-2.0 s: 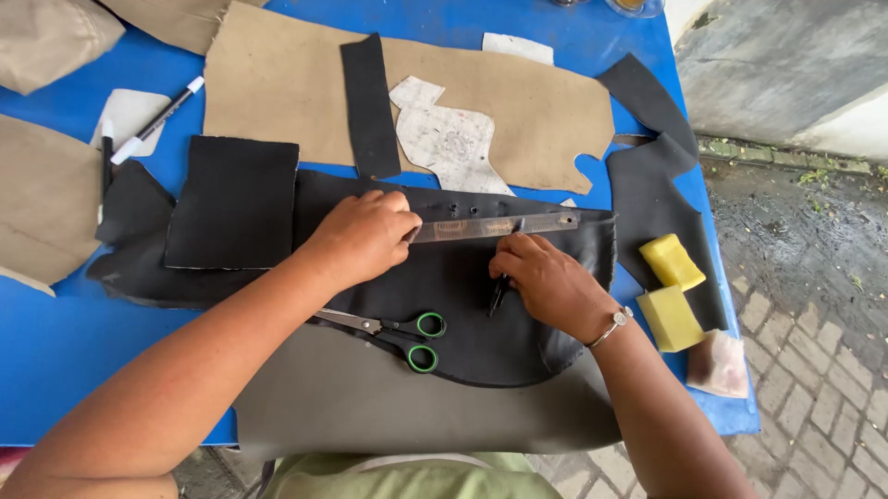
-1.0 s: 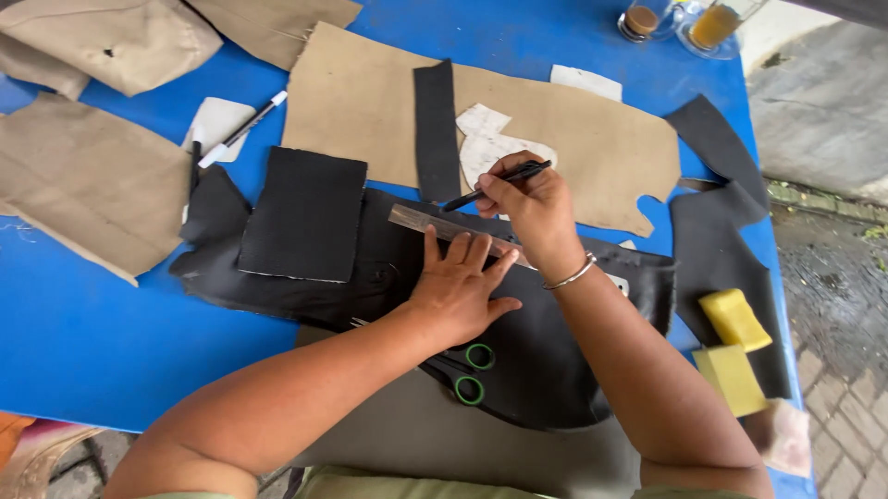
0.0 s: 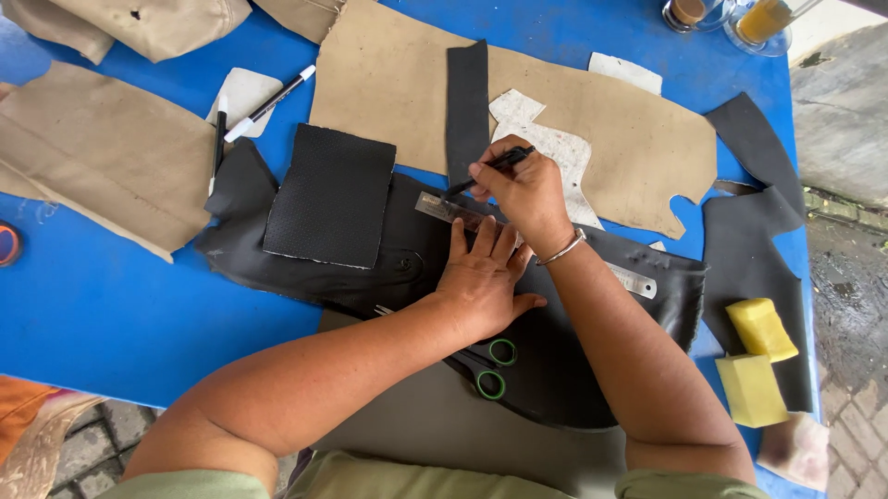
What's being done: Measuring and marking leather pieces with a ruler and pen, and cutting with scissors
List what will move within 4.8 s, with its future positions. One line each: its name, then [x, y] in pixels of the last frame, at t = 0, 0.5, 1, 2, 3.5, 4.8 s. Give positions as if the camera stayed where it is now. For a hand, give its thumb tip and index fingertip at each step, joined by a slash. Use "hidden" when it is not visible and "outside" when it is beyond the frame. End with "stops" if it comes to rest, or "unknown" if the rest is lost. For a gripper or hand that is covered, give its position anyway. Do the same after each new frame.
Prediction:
black pen: [488, 171] [555, 200] [587, 196] [597, 236] [582, 168] [608, 223]
right hand: [475, 163]/[481, 167] [547, 197]/[551, 195] [570, 191]/[577, 188] [574, 254]/[569, 243] [574, 146]/[562, 158] [593, 211]/[591, 216]

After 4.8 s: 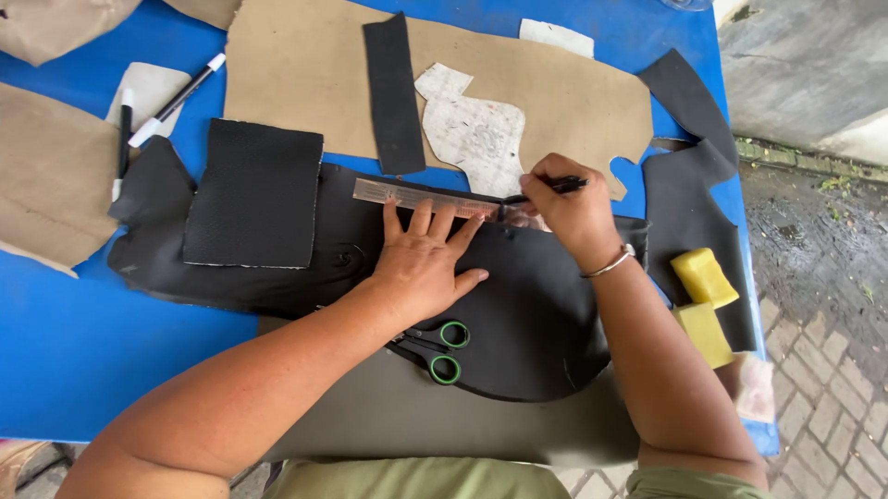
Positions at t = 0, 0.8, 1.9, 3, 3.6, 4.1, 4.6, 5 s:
black pen: [545, 190] [591, 200] [567, 193] [493, 176] [561, 192] [600, 204] [616, 205] [623, 198]
right hand: [529, 180]/[527, 185] [571, 190]/[569, 197] [540, 200]/[544, 176] [476, 183]/[476, 177] [552, 199]/[551, 194] [595, 207]/[596, 203] [608, 208]/[611, 205] [610, 204]/[607, 193]

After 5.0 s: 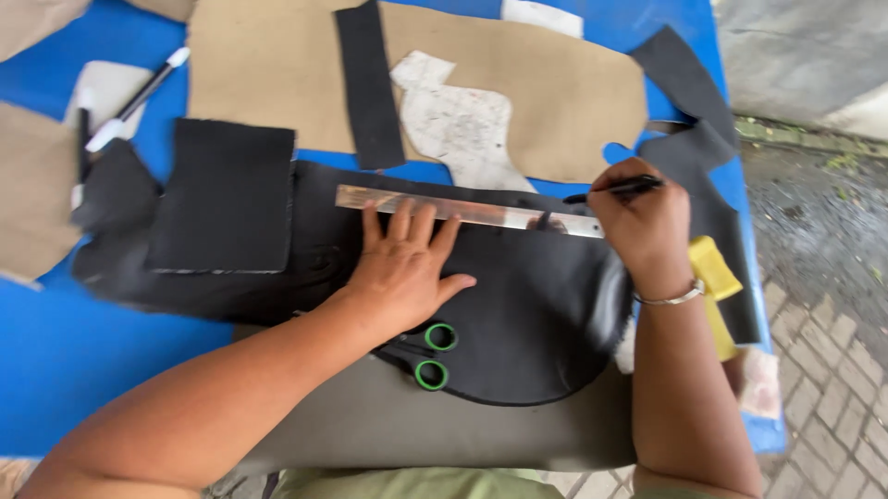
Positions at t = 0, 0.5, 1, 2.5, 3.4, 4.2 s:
steel ruler: [469, 212] [467, 220] [466, 219] [467, 218] [463, 225] [460, 229]
black pen: [613, 190] [405, 165] [475, 173] [608, 202] [558, 202] [420, 182]
left hand: [464, 284]/[454, 219] [467, 295]/[452, 229] [467, 293]/[451, 226] [463, 292]/[452, 226] [469, 299]/[455, 227] [461, 307]/[448, 236]
right hand: [600, 196]/[596, 185] [386, 179]/[382, 165] [459, 186]/[453, 182] [601, 203]/[602, 203] [535, 210]/[530, 194] [407, 195]/[402, 184]

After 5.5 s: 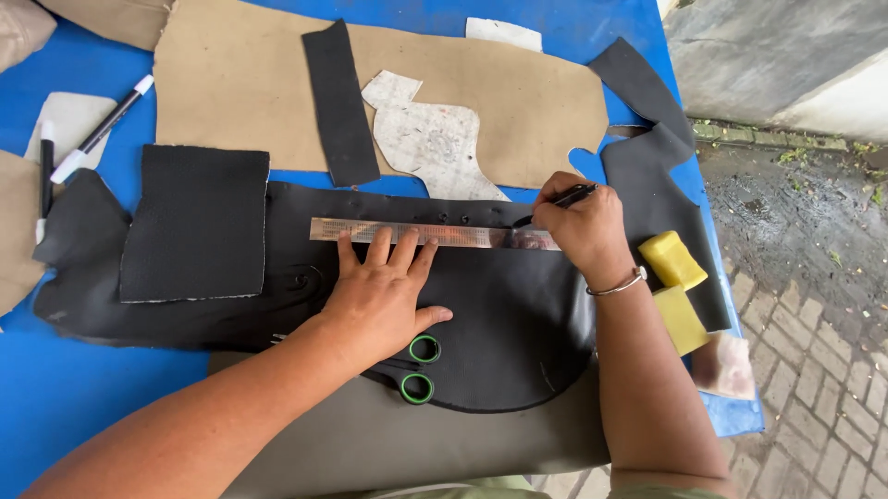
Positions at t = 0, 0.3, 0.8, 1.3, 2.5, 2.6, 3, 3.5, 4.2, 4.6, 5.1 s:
black pen: [555, 204] [556, 206] [562, 193] [353, 197] [555, 206] [547, 212] [573, 210] [573, 214] [594, 211] [595, 211] [507, 226]
right hand: [544, 213]/[539, 208] [543, 211]/[547, 207] [533, 203]/[534, 190] [338, 212]/[327, 203] [530, 217]/[523, 207] [528, 224]/[519, 215] [564, 220]/[555, 214] [566, 213]/[562, 211] [586, 217]/[583, 219] [593, 215]/[587, 212] [490, 233]/[482, 227]

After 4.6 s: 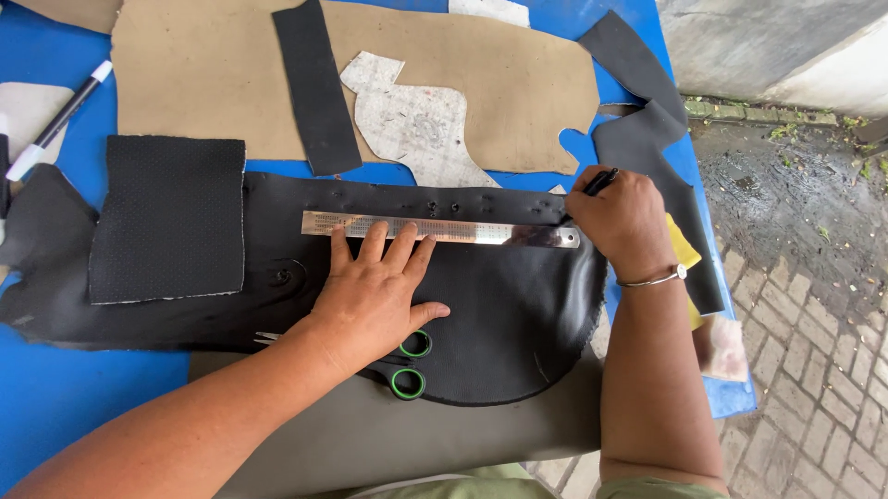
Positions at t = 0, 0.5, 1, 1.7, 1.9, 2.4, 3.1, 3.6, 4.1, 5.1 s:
black pen: [588, 194] [498, 213] [531, 202] [492, 217] [483, 221] [512, 208] [509, 225] [514, 234] [521, 197] [370, 187]
left hand: [442, 310]/[428, 242] [445, 309]/[429, 242] [444, 310]/[428, 242] [445, 313]/[427, 244] [446, 311]/[428, 246] [444, 311]/[427, 244] [389, 235]/[384, 225] [379, 226]/[379, 237] [436, 293]/[420, 240] [438, 307]/[416, 242]
right hand: [587, 198]/[581, 196] [480, 220]/[472, 215] [515, 208]/[511, 205] [480, 222]/[470, 216] [471, 222]/[461, 223] [501, 210]/[491, 212] [506, 242]/[510, 219] [512, 245]/[512, 231] [495, 197]/[506, 188] [354, 196]/[349, 193]

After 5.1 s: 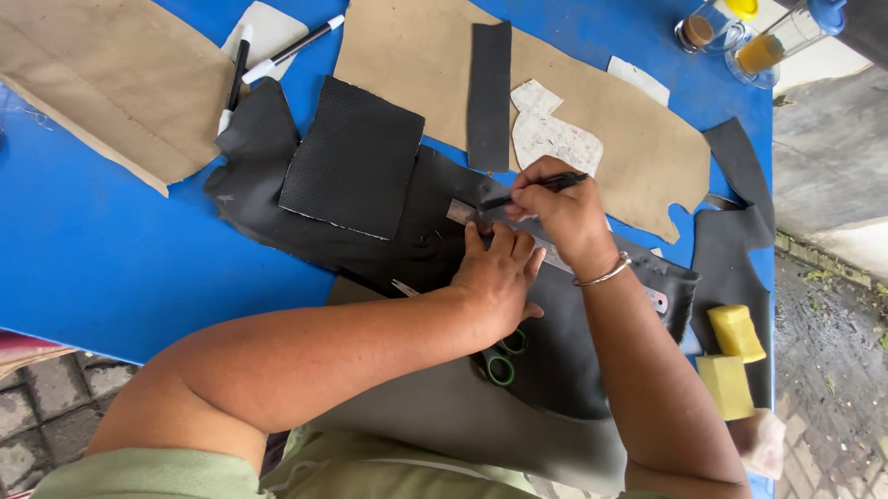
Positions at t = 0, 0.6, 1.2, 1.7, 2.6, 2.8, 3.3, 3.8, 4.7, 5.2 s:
black pen: [534, 190] [626, 242] [656, 263] [679, 268] [681, 264] [635, 272] [630, 273] [629, 287] [650, 248] [509, 189]
left hand: [537, 312]/[535, 250] [535, 312]/[534, 250] [539, 308]/[539, 247] [539, 308]/[542, 248] [543, 306]/[539, 249] [542, 268]/[541, 247] [530, 233]/[536, 229] [539, 254]/[520, 259] [541, 295]/[544, 256] [546, 312]/[538, 268]
right hand: [517, 192]/[513, 188] [613, 246]/[607, 243] [639, 262]/[639, 256] [664, 262]/[667, 259] [661, 253]/[651, 238] [606, 285]/[608, 264] [621, 293]/[611, 266] [622, 296]/[616, 286] [630, 246]/[620, 215] [489, 192]/[489, 190]

